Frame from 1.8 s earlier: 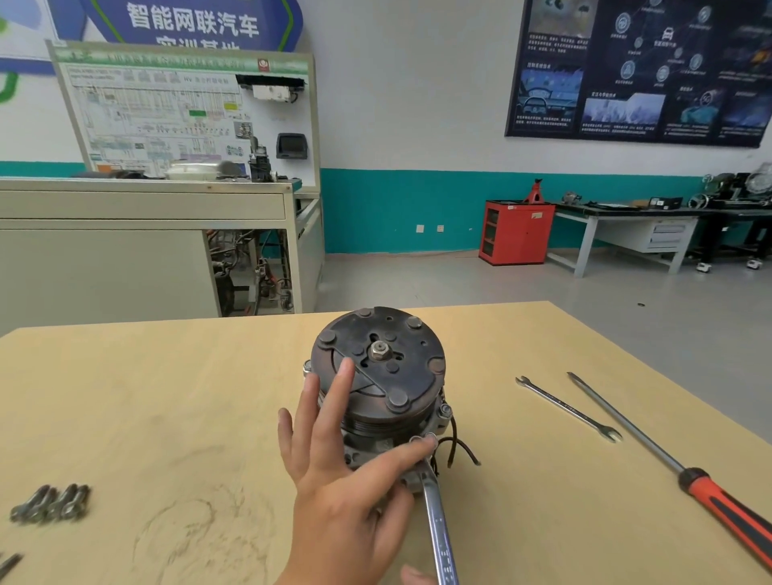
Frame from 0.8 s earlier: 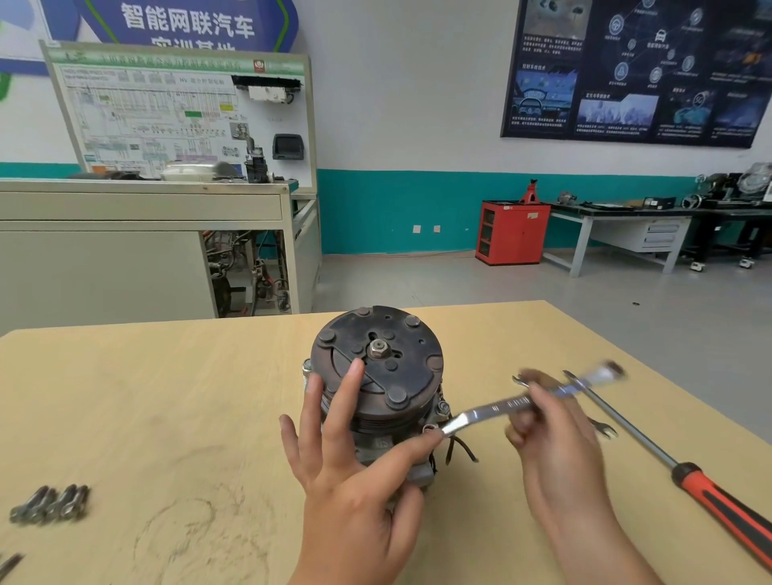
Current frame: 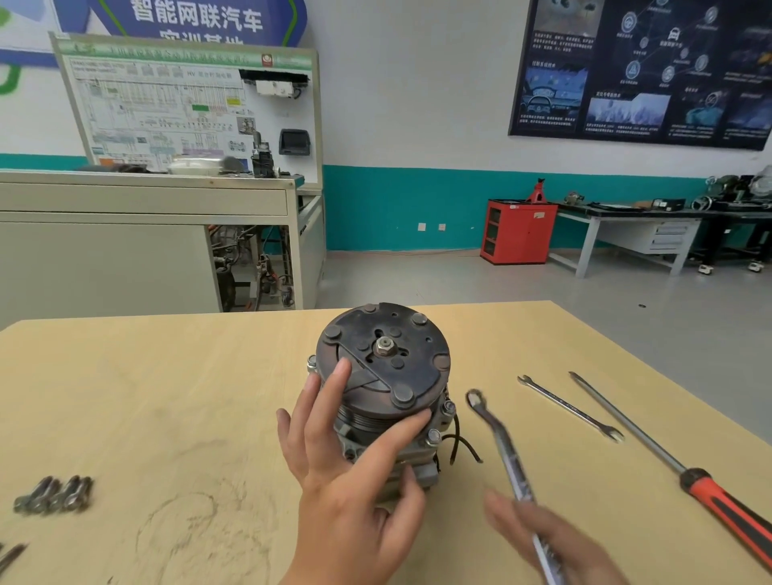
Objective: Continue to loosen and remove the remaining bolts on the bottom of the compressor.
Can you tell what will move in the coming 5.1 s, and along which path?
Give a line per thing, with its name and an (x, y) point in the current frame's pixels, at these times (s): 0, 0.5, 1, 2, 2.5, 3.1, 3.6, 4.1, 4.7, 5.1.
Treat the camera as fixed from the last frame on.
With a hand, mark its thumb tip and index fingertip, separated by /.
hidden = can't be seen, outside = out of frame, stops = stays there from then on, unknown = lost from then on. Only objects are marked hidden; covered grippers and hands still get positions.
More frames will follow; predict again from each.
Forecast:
offset ring wrench: hidden hidden hidden (515, 524) (545, 536) (505, 350) (504, 524) (492, 542) (467, 347) (603, 456)

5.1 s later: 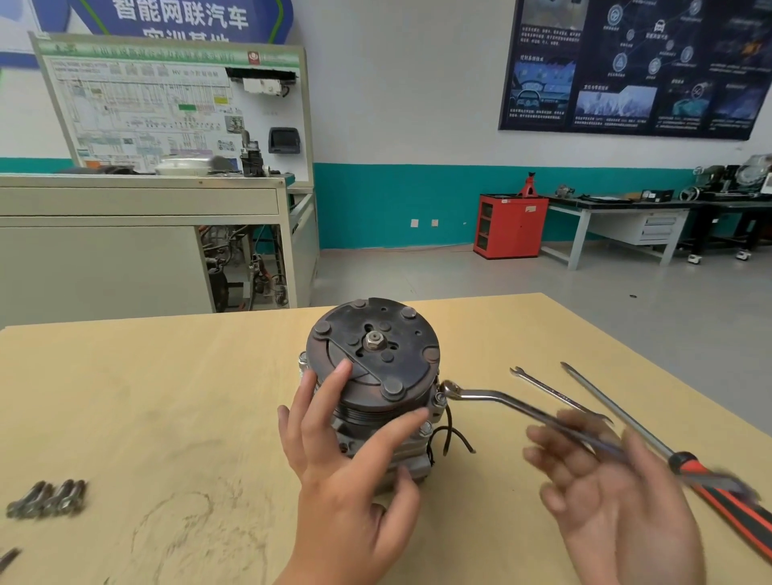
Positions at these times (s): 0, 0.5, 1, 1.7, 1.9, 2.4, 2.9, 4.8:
offset ring wrench: (589, 440) (484, 524) (507, 375) (621, 473) (585, 491) (503, 531) (474, 347) (511, 513)
left hand: (405, 462)/(431, 408) (405, 460)/(429, 401) (403, 465)/(431, 423) (408, 464)/(428, 407) (410, 463)/(426, 404) (409, 464)/(434, 410) (396, 466)/(431, 425) (402, 466)/(430, 417)
right hand: (613, 415)/(539, 414) outside (499, 368)/(485, 361) (657, 559)/(603, 471) unknown

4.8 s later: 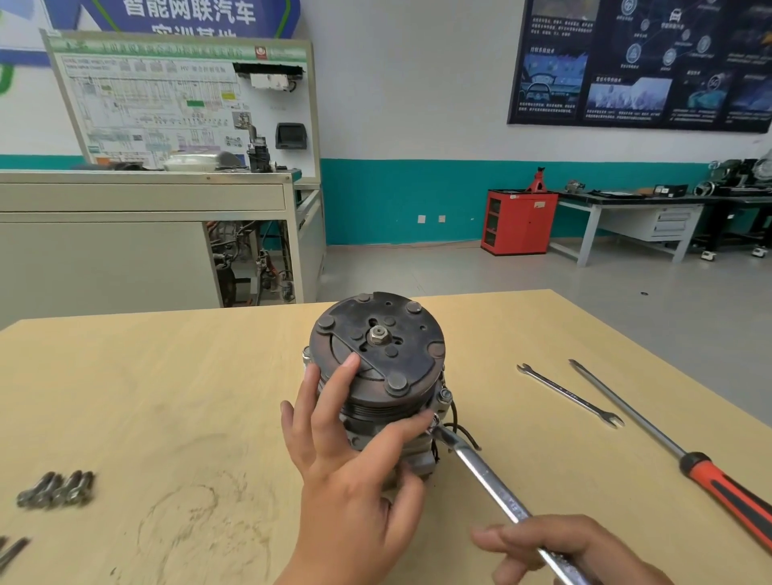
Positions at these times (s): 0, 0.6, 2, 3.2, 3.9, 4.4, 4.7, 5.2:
offset ring wrench: (516, 513) (507, 343) (499, 345) (586, 455) (549, 492) (524, 504) (545, 382) (556, 414)
left hand: (405, 462)/(434, 414) (410, 459)/(441, 404) (416, 449)/(434, 404) (408, 448)/(431, 415) (416, 449)/(429, 394) (422, 452)/(435, 400) (410, 456)/(435, 418) (471, 506)/(521, 495)
right hand: outside (513, 308)/(508, 324) (499, 315)/(475, 326) (541, 392)/(517, 419) (502, 565)/(537, 511) (466, 483)/(462, 550) (504, 355)/(490, 374) (519, 372)/(544, 420)

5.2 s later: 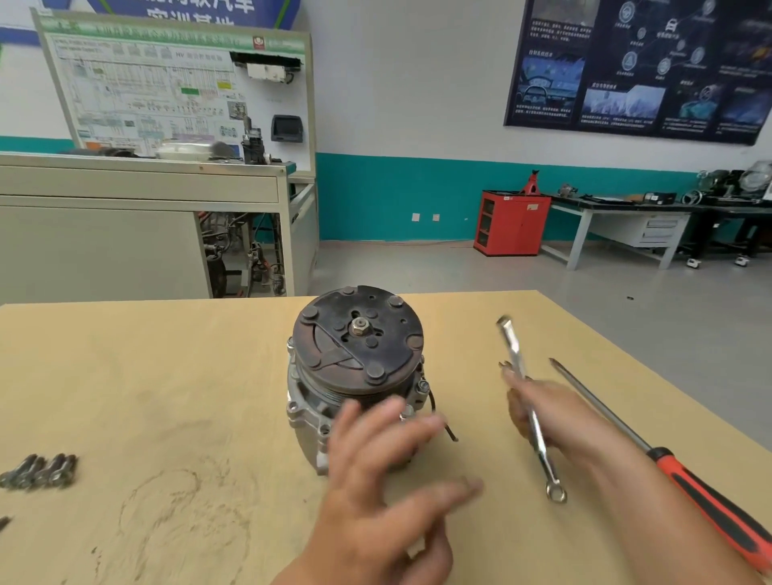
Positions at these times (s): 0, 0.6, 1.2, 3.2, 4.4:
offset ring wrench: (530, 408) (521, 423) (510, 444) (500, 490) hidden
left hand: (440, 489)/(486, 478) (493, 532)/(450, 426) (432, 500)/(418, 412) (417, 469)/(440, 404) (368, 448)/(390, 443)
right hand: (497, 368)/(518, 414) (448, 387)/(450, 383) (399, 417)/(391, 409) (496, 519)/(442, 501) unknown

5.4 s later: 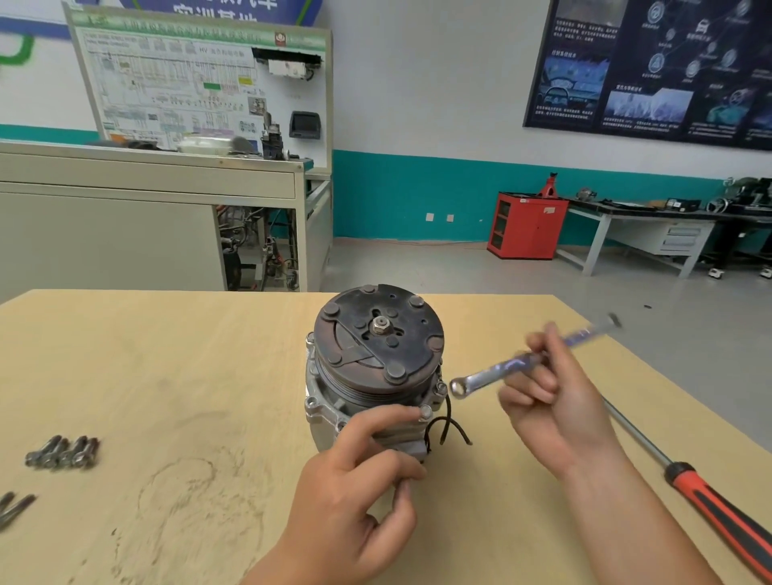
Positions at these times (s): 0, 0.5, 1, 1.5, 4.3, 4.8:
offset ring wrench: (533, 358) (493, 507) (514, 357) (562, 403) (510, 445) (510, 445)
hex-head housing bolt: (426, 411) (426, 411) (426, 411) (426, 411) hidden (387, 441)
left hand: (408, 470)/(421, 478) (405, 468)/(427, 468) (409, 474)/(424, 478) (424, 490)/(452, 479) (404, 468)/(424, 472) unknown
right hand: (557, 324)/(540, 343) outside/(474, 557) (504, 317)/(493, 332) (555, 358)/(558, 405) unknown

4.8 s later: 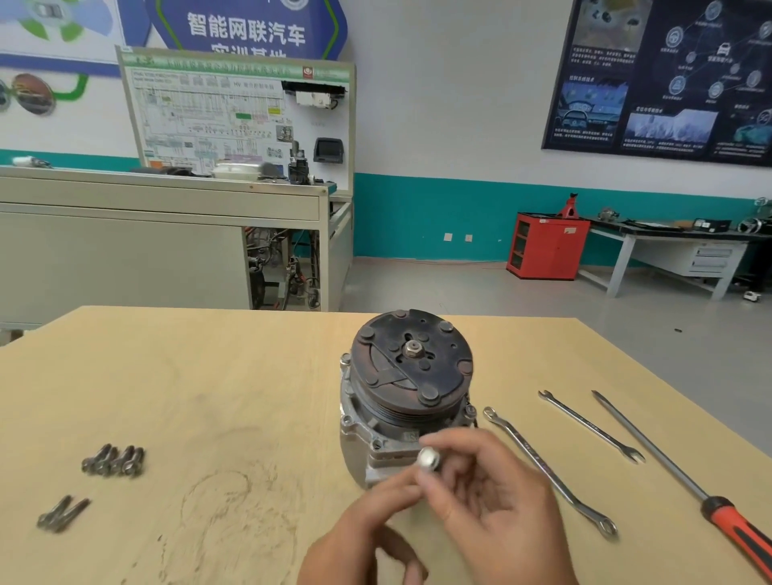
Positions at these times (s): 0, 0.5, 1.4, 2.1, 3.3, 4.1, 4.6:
offset ring wrench: (546, 472) (546, 472) (546, 472) (548, 476) (561, 457) (555, 486) (533, 367)
hex-head housing bolt: (428, 460) (44, 537) (83, 521) stops
right hand: (407, 490)/(405, 456) (46, 554)/(34, 555) (294, 579)/(282, 525) (523, 444)/(539, 451) (540, 479)/(564, 507) (559, 463)/(526, 481) (520, 320)/(527, 341)

